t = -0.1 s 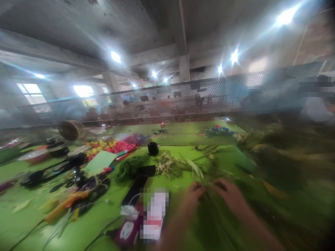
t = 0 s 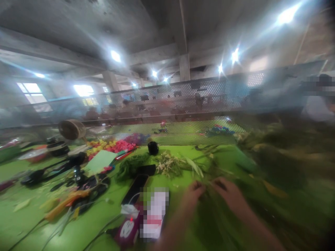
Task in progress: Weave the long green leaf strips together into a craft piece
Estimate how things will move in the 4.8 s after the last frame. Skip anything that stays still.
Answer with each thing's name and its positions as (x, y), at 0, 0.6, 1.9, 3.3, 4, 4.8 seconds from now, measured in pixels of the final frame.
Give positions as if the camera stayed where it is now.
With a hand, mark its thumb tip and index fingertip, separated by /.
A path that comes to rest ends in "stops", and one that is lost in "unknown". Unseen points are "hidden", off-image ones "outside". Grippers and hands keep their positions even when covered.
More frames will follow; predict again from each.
bunch of woven green leaf strips: (207, 184) (203, 186) (207, 178) (207, 178) (214, 182) (215, 184)
left hand: (193, 189)/(191, 192) (183, 181)/(180, 182) (190, 190)/(189, 190) (192, 186)/(191, 192) (198, 192)/(199, 194) (198, 194)/(200, 194)
right hand: (200, 186)/(199, 189) (197, 194)/(197, 196) (206, 186)/(201, 177) unknown

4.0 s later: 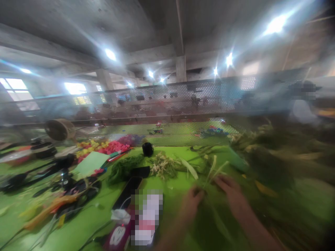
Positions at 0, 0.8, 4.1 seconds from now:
bunch of woven green leaf strips: (207, 183) (209, 185) (199, 180)
left hand: (192, 194)/(193, 195) (192, 195)/(194, 195) (185, 190)/(186, 194)

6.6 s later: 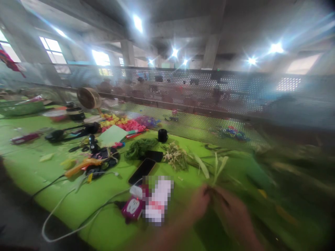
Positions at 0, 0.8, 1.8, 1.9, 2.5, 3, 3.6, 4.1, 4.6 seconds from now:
bunch of woven green leaf strips: (213, 187) (216, 189) (223, 194) (222, 194) (215, 188) (211, 184) (214, 189) (215, 191) (214, 187)
left hand: (200, 195)/(202, 198) (204, 194)/(202, 197) (210, 208)/(211, 200) (210, 206)/(209, 201) (205, 195)/(202, 194) (200, 192)/(197, 190) (197, 196)/(199, 195) (201, 199)/(205, 201) (200, 193)/(200, 191)
right hand: (207, 200)/(200, 192) (206, 199)/(203, 194) (207, 195)/(205, 197) (207, 194)/(203, 198) (206, 197)/(206, 199) (206, 200)/(201, 195) (204, 205)/(200, 203) (206, 202)/(202, 199) (206, 202)/(206, 199)

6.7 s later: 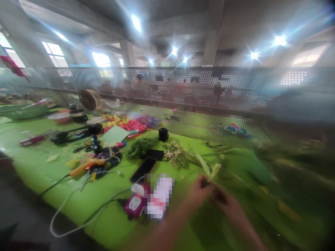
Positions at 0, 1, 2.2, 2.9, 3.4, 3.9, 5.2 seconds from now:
bunch of woven green leaf strips: (211, 182) (219, 187) (214, 185) (214, 185) (208, 181) (212, 184) (213, 183)
left hand: (202, 190)/(197, 186) (204, 193)/(204, 190) (202, 188)/(196, 177) (201, 189)/(200, 188) (193, 185)/(191, 184) (196, 190)/(197, 187) (199, 188)/(196, 193)
right hand: (199, 203)/(197, 197) (207, 197)/(202, 192) (206, 192)/(207, 195) (207, 192)/(209, 194) (196, 206)/(196, 205) (208, 198)/(205, 193) (209, 192)/(205, 184)

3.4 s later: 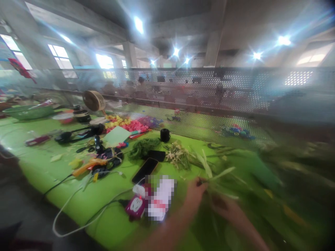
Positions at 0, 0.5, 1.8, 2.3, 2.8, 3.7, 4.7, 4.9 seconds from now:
bunch of woven green leaf strips: (210, 183) (215, 186) (216, 185) (212, 184) (214, 186) (222, 192) stops
left hand: (195, 187)/(193, 186) (198, 193)/(199, 190) (201, 190)/(198, 196) (197, 185)/(194, 192) unknown
right hand: (198, 209)/(198, 207) (211, 201)/(207, 195) (211, 195)/(208, 186) (207, 196)/(204, 193) (212, 193)/(206, 191) (210, 195)/(210, 196) (210, 195)/(208, 195) (221, 192)/(215, 191)

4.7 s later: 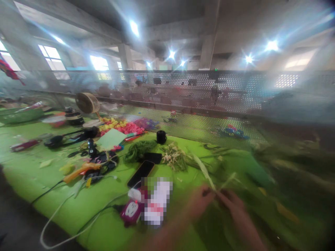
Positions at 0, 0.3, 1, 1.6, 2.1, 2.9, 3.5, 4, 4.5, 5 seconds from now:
left hand: (201, 197)/(203, 200) (197, 199)/(199, 201) (202, 202)/(203, 200) (201, 198)/(196, 192) unknown
right hand: (206, 195)/(204, 195) (216, 191)/(210, 191) (206, 197)/(202, 197) (207, 196)/(206, 198) (209, 195)/(208, 198) (206, 196)/(206, 196) (209, 195)/(208, 187) (207, 196)/(205, 196) (210, 195)/(209, 189) (207, 196)/(206, 191)

